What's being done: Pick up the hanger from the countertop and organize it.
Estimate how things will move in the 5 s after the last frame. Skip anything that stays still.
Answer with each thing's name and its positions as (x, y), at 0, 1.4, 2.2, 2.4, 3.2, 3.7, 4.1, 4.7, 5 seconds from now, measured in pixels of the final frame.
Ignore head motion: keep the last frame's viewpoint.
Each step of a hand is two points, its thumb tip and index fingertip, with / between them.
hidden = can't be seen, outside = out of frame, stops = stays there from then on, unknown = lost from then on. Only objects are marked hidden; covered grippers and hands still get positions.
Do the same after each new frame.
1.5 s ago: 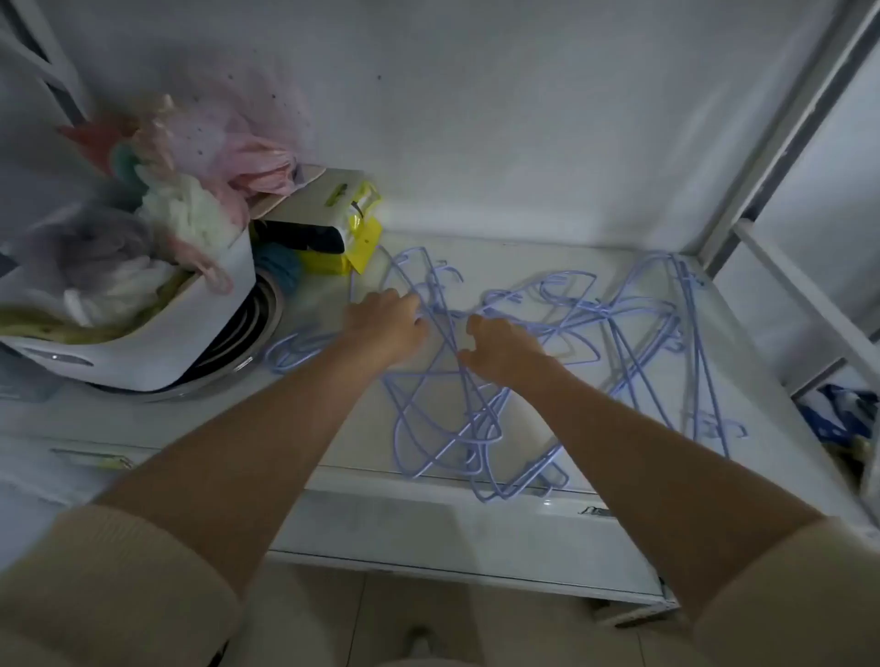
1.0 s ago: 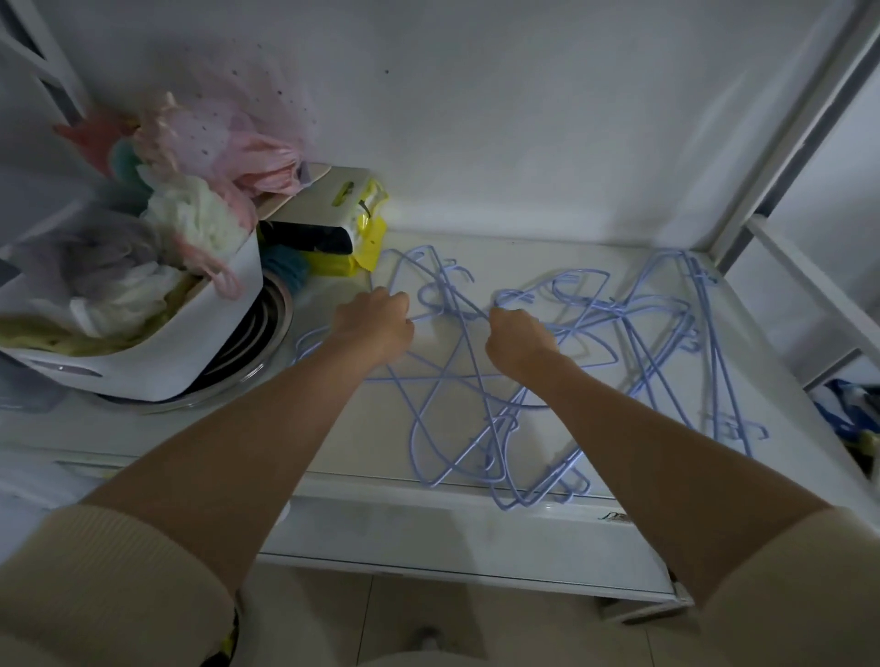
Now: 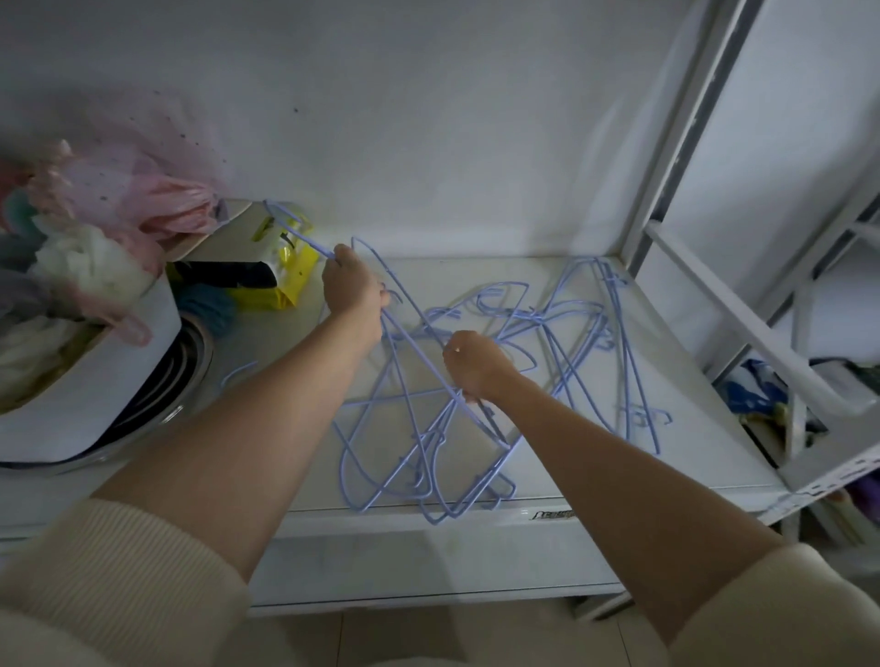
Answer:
lavender wire hanger: (406, 344) (326, 325) (396, 313) (394, 320) hidden hidden hidden hidden hidden
lavender wire hanger: (415, 392) (462, 310) (424, 298) (416, 316) hidden hidden hidden hidden hidden
lavender wire hanger: hidden (386, 367) (386, 367) (386, 367) (386, 367) (386, 367) (405, 347) (493, 285) (423, 324)
stack of lavender wire hangers: hidden hidden hidden hidden (295, 342) (301, 345) (313, 326) (338, 289) (380, 317)
left hand: (343, 253)/(360, 267) (287, 216)/(302, 249) (361, 217)/(373, 221) (363, 221)/(385, 223) (279, 249)/(285, 257) (296, 255)/(306, 266) (304, 235)/(314, 245) (335, 194)/(346, 203) (405, 211)/(423, 224)
right hand: (461, 359)/(457, 365) (512, 316)/(507, 291) (472, 324)/(449, 309) (457, 340)/(432, 327) (416, 333)/(419, 329) (401, 337)/(399, 332) (404, 300)/(406, 301) (492, 227)/(493, 251) (433, 211)/(409, 202)

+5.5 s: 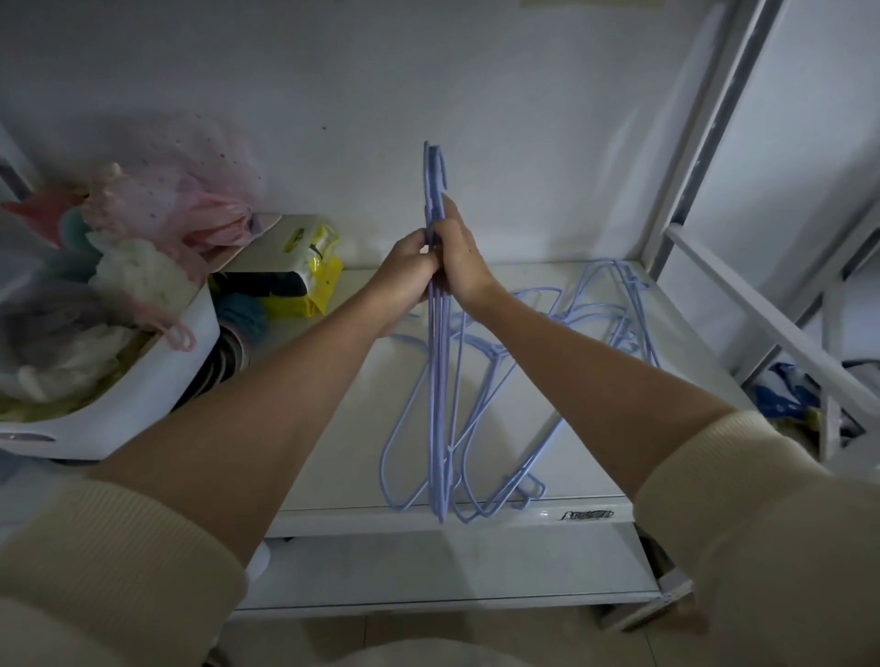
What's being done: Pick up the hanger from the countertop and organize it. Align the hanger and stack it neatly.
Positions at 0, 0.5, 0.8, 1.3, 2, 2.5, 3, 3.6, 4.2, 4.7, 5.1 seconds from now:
lavender wire hanger: (447, 392) (447, 392) (443, 389) (488, 355) (443, 317) hidden hidden hidden hidden hidden hidden
lavender wire hanger: (616, 330) (616, 330) (616, 330) (616, 330) (616, 330) (616, 330) (623, 342) (580, 295) hidden hidden hidden
stack of lavender wire hangers: (439, 337) (372, 330) (361, 336) (356, 334) (424, 312) (473, 332) (479, 333) (479, 326) (460, 318) (437, 337) (449, 341)
left hand: (444, 249)/(458, 249) (375, 251)/(388, 254) (366, 264)/(379, 264) (352, 256)/(362, 255) (432, 245)/(441, 229) (470, 259)/(475, 251) (480, 262)/(485, 256) (478, 254)/(482, 249) (458, 247)/(464, 231) (450, 271)/(454, 260) (465, 276)/(464, 267)
right hand: (431, 222)/(415, 209) (462, 306)/(457, 309) (427, 343)/(431, 339) (458, 303)/(457, 298) (438, 226)/(425, 243) (554, 290)/(548, 285) (581, 336)/(579, 318) (568, 217)/(561, 231) (448, 222)/(431, 242) (532, 294)/(528, 298) (534, 325)/(537, 313)

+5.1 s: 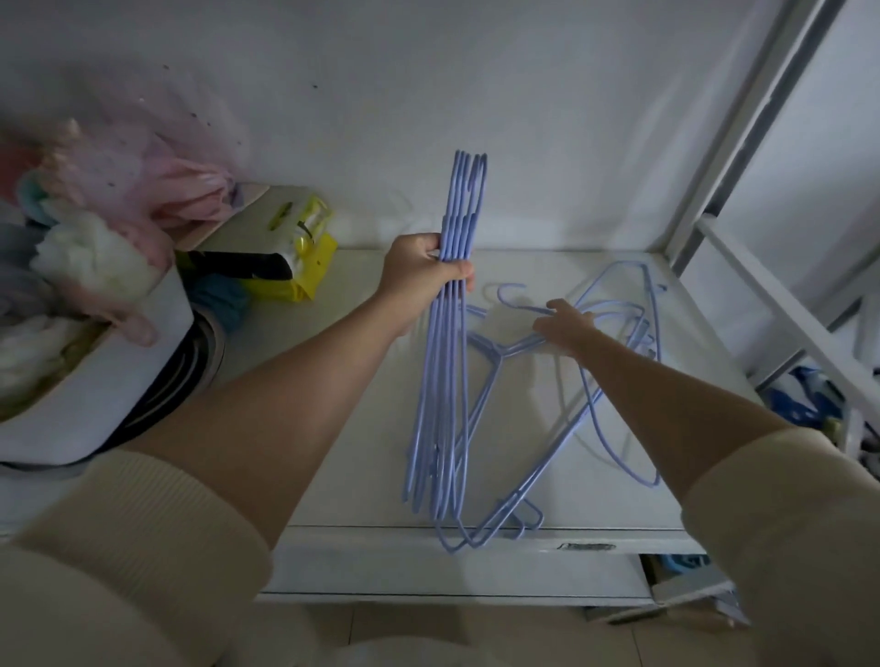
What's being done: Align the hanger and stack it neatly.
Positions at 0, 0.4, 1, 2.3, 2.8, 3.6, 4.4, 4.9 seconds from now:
lavender wire hanger: (529, 399) (529, 399) (529, 399) (526, 387) (483, 323) (413, 331) hidden hidden
stack of lavender wire hangers: (444, 344) (455, 342) (460, 327) (405, 343) (418, 328) (392, 328) (404, 335) (397, 332)
left hand: (465, 272)/(465, 260) (473, 267)/(471, 257) (456, 249)/(453, 231) (419, 272)/(416, 258) (429, 256)/(426, 248) (438, 247)/(430, 234) (436, 269)/(435, 255) (430, 262)/(427, 252)
right hand: (541, 325)/(545, 311) (577, 249)/(566, 257) (450, 226)/(428, 244) (495, 349)/(499, 340) (497, 239)/(482, 238) (449, 247)/(424, 245) (478, 257)/(466, 261) (490, 356)/(491, 344)

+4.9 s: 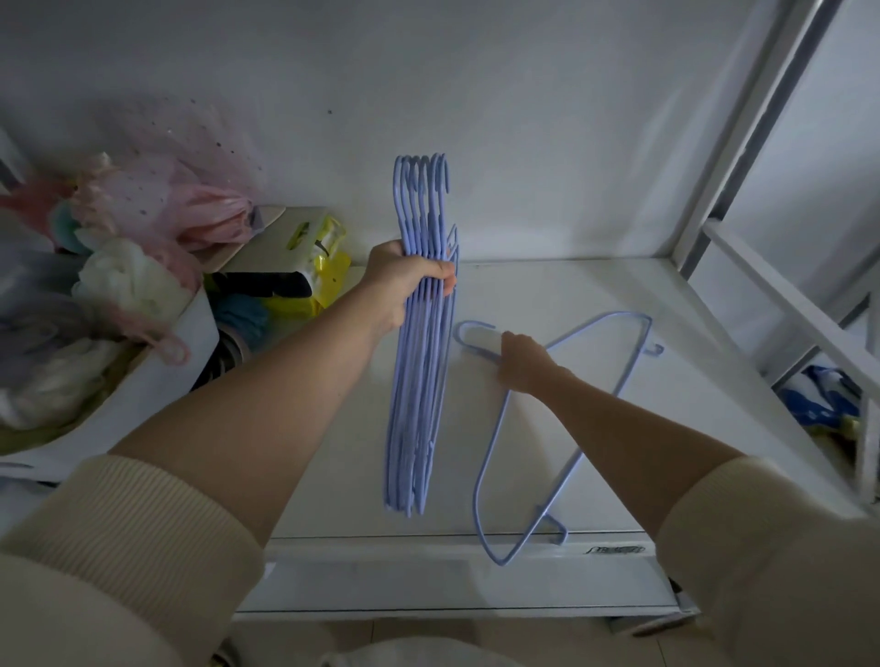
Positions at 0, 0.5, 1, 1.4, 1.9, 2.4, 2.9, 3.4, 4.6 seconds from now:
lavender wire hanger: (550, 406) (577, 396) (498, 353) (505, 354) hidden hidden hidden hidden hidden
stack of lavender wire hangers: (421, 344) (415, 342) (445, 339) (466, 338) (461, 347) (507, 320) (493, 298) (491, 292) (495, 408)
left hand: (451, 275)/(448, 265) (441, 270)/(436, 261) (476, 268)/(475, 249) (490, 269)/(492, 243) (513, 289)/(516, 273) (492, 321)/(494, 254) (458, 264)/(462, 255) (453, 251)/(449, 250) (455, 377)/(450, 373)
right hand: (507, 365)/(508, 353) (533, 338)/(526, 328) (490, 242)/(478, 243) (503, 237)/(489, 236) (463, 187)/(456, 208) (502, 175)/(484, 187) (484, 173)/(498, 194) (544, 256)/(535, 264) (532, 378)/(533, 368)

